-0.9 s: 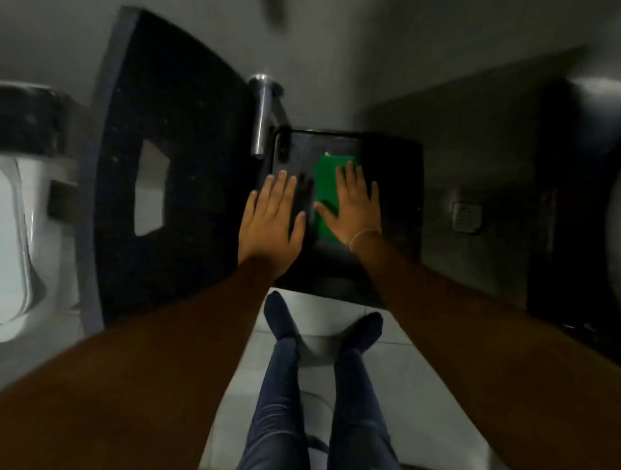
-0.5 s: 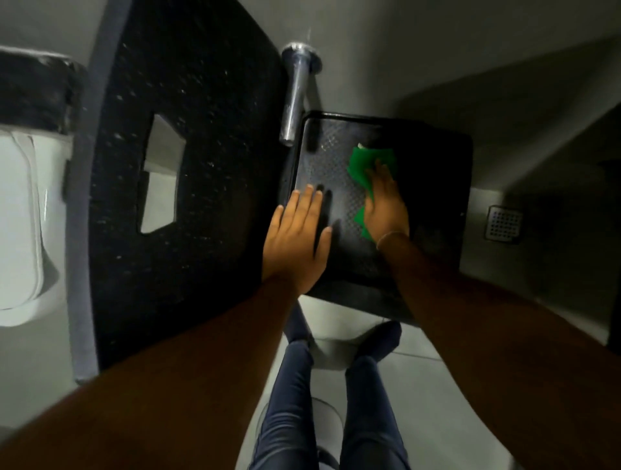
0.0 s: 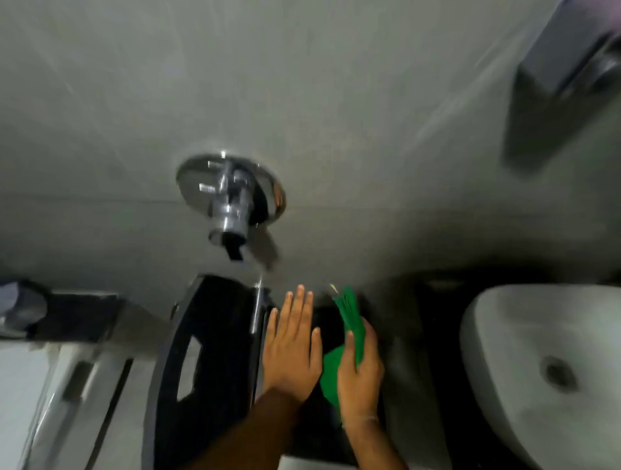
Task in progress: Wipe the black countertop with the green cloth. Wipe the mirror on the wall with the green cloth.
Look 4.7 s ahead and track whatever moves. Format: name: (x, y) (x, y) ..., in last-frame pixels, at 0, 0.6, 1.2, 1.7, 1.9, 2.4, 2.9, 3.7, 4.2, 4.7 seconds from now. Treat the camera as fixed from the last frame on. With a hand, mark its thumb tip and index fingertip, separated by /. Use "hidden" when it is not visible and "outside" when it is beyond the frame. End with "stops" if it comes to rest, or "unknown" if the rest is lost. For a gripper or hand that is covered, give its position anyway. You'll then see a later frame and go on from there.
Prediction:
green cloth: (345, 344) outside outside outside hidden hidden hidden outside outside hidden
right hand: (356, 331)/(363, 313) outside outside unknown

